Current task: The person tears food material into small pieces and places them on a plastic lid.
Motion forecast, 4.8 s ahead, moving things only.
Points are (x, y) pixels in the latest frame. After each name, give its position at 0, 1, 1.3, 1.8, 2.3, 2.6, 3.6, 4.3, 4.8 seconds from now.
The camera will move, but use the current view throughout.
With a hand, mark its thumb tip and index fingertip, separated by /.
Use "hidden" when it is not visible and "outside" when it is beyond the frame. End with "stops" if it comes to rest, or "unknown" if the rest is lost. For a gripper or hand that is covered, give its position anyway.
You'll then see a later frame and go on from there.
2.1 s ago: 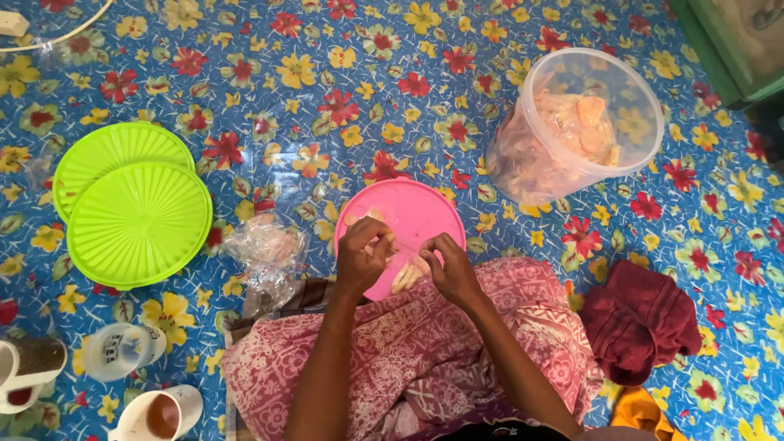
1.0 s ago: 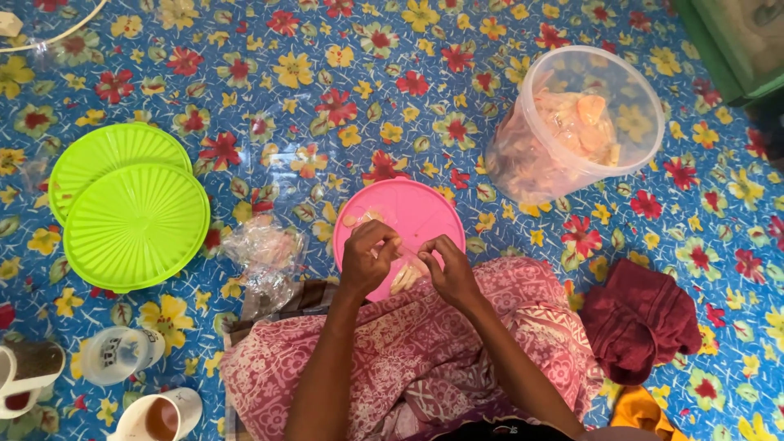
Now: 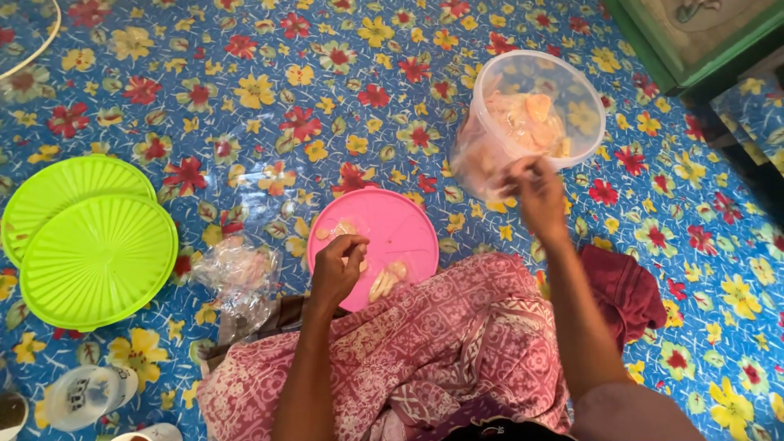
small clear packet of pink snack pieces: (486, 163) (530, 138) hidden hidden hidden hidden hidden hidden hidden
small clear packet of brownish snack discs: (396, 269) (396, 269) (396, 269) (396, 269) (406, 250) (398, 267) (404, 258) (398, 260) (396, 261)
small clear packet of yellow snack sticks: (382, 285) (382, 285) (382, 285) (382, 285) (389, 257) (383, 270) (377, 269) (381, 267) (372, 263)
left hand: (362, 246)/(368, 241) (360, 243)/(366, 240) (355, 244)/(360, 241) (356, 251)/(361, 248) (363, 263)/(365, 254) (405, 282)/(391, 247) (365, 279)/(363, 272) (391, 258)/(391, 250) (392, 254)/(394, 244)
right hand: (515, 169)/(515, 173) (521, 120)/(515, 117) (421, 247)/(414, 234) (412, 275)/(409, 262) (423, 249)/(422, 246) (412, 263)/(413, 258) (426, 254)/(426, 249) (410, 251)/(408, 247) (408, 250)/(407, 247)

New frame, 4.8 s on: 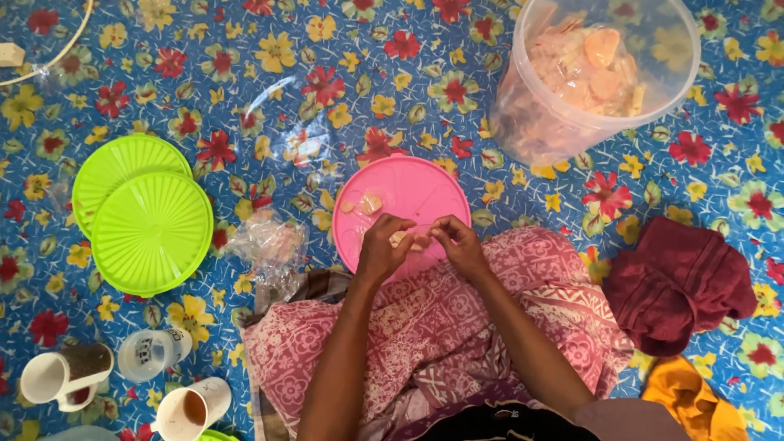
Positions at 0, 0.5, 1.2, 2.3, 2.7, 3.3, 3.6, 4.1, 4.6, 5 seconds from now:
small clear packet of brownish snack discs: (419, 241) (404, 231) (363, 245) (362, 225) (369, 237) (361, 248) (356, 254) (371, 241) (363, 232) (355, 231)
left hand: (413, 236)/(415, 226) (402, 230)/(402, 227) (356, 230)/(355, 234) (360, 212)/(359, 215) (366, 223)/(364, 226) (353, 231)/(350, 235) (349, 235)/(347, 239) (374, 230)/(372, 233) (364, 218)/(361, 222) (350, 215)/(349, 219)
right hand: (432, 230)/(432, 226) (406, 227)/(408, 220) (370, 229)/(372, 229) (380, 220)/(380, 209) (379, 227)/(381, 227) (389, 239)/(394, 239) (390, 242)/(393, 239) (378, 237)/(378, 232) (383, 225)/(386, 225) (388, 226)/(391, 227)

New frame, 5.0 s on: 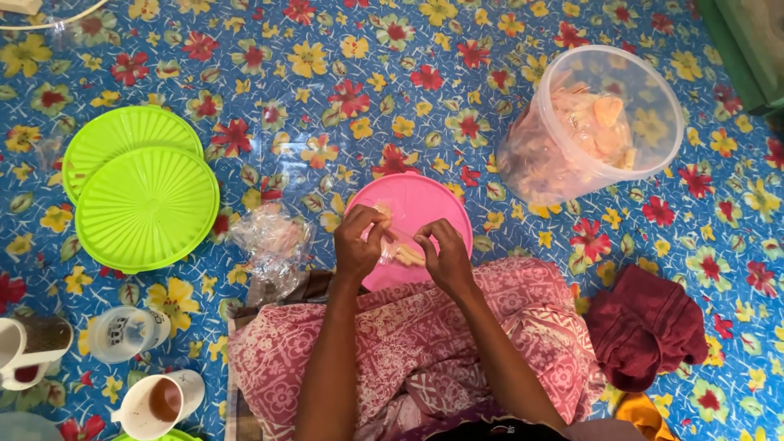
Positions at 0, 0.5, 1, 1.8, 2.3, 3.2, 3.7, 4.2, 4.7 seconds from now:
small clear packet of brownish snack discs: (388, 235) (392, 245) (409, 258) (385, 244) (411, 245) (392, 244) (412, 258) (396, 256) (396, 247)
left hand: (387, 218)/(386, 222) (400, 233)/(397, 236) (413, 246)/(410, 250) (386, 227)/(385, 234) (416, 234)/(413, 238) (400, 231)/(396, 235) (416, 246)/(413, 249) (399, 240)/(399, 247) (405, 234)/(401, 238)
right hand: (416, 236)/(418, 237) (419, 248)/(422, 237) (417, 251)/(417, 250) (429, 246)/(430, 244) (418, 239)/(419, 239) (426, 245)/(428, 243) (421, 252)/(421, 252) (422, 255)/(424, 257) (422, 249)/(425, 242)

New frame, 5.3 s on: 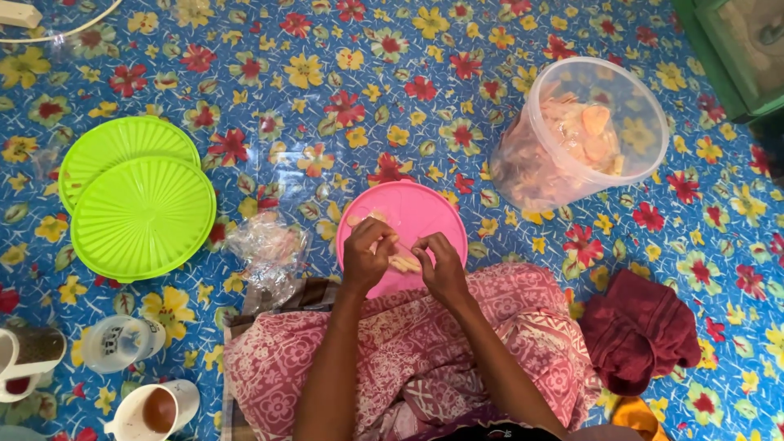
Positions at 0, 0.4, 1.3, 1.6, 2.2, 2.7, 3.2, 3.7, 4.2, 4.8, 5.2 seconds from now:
small clear packet of brownish snack discs: (391, 249) (376, 248) (385, 264) (386, 264) (458, 198) (577, 143) hidden hidden hidden hidden hidden
small clear packet of yellow snack sticks: (404, 262) (404, 262) (404, 262) (404, 262) (404, 262) (404, 262) (404, 262) (380, 268) (397, 257) (396, 252) (393, 257)
left hand: (399, 234)/(395, 241) (386, 233)/(383, 237) (390, 248)/(389, 254) (390, 248)/(388, 255) (355, 228)/(359, 213) (359, 227)/(362, 211) (345, 227)/(347, 211) (332, 229)/(334, 214) (346, 228)/(345, 213) (386, 235)/(386, 234) (391, 244)/(389, 246)
right hand: (414, 249)/(415, 250) (418, 252)/(420, 252) (412, 265)/(415, 266) (415, 265)/(418, 265) (484, 214)/(482, 219) (628, 140)/(641, 132) (441, 242)/(440, 231) (379, 277)/(376, 254) (404, 255)/(402, 249) (415, 243)/(415, 238) (400, 252)/(402, 247)

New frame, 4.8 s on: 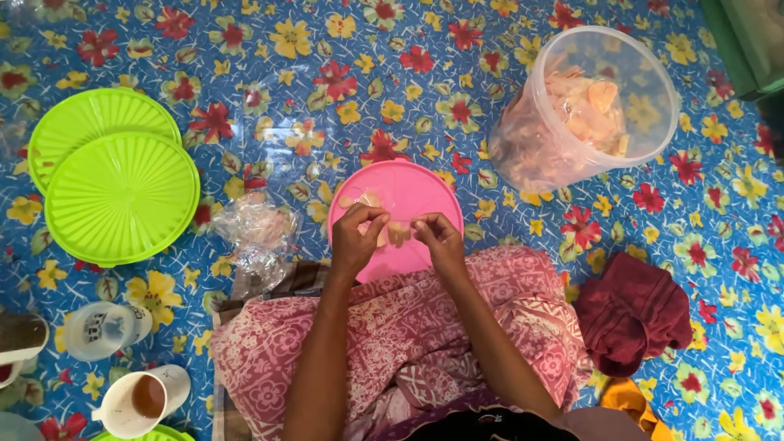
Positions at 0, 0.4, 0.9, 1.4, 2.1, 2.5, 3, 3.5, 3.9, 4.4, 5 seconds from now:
small clear packet of yellow snack sticks: (398, 233) (394, 238) (396, 238) (387, 243) (385, 240) (395, 239) (387, 235) (388, 235) (396, 243) (383, 246) (390, 242)
left hand: (388, 215)/(388, 214) (393, 225)/(391, 227) (398, 227)/(397, 231) (387, 226)/(383, 233) (385, 225)/(382, 230) (401, 230)/(397, 235) (390, 219)/(386, 223) (394, 222)/(390, 227) (400, 229)/(396, 234) (384, 227)/(382, 233) (396, 229)/(391, 234)
right hand: (417, 223)/(418, 219) (402, 233)/(405, 227) (404, 233)/(406, 231) (403, 239)/(407, 239) (411, 237)/(410, 235) (402, 235)/(403, 235) (407, 236)/(409, 237) (407, 239)/(410, 235) (404, 238)/(405, 239) (404, 246)/(408, 248) (398, 244)/(402, 239)

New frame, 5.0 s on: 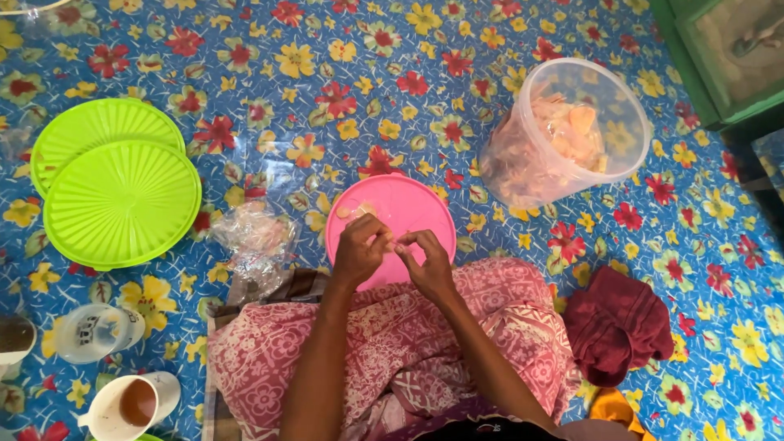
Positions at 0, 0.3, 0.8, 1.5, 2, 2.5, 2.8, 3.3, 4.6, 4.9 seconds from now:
small clear packet of yellow snack sticks: (388, 246) (391, 246) (381, 243) (394, 257) (380, 256) (381, 253) (423, 216) (609, 135) hidden hidden
left hand: (394, 233)/(389, 238) (396, 233)/(392, 241) (383, 226)/(380, 231) (403, 245)/(396, 251) (385, 237)/(381, 243) (384, 230)/(381, 238) (356, 215)/(363, 208) (356, 214)/(363, 205) (357, 254)/(347, 237) (361, 247)/(362, 232)
right hand: (396, 248)/(400, 244) (398, 242)/(399, 242) (404, 246)/(408, 247) (399, 253)/(402, 252) (401, 255)/(404, 257) (406, 251)/(410, 252) (455, 223)/(454, 226) (653, 146)/(652, 142) (437, 266)/(437, 254) (436, 267)/(436, 255)

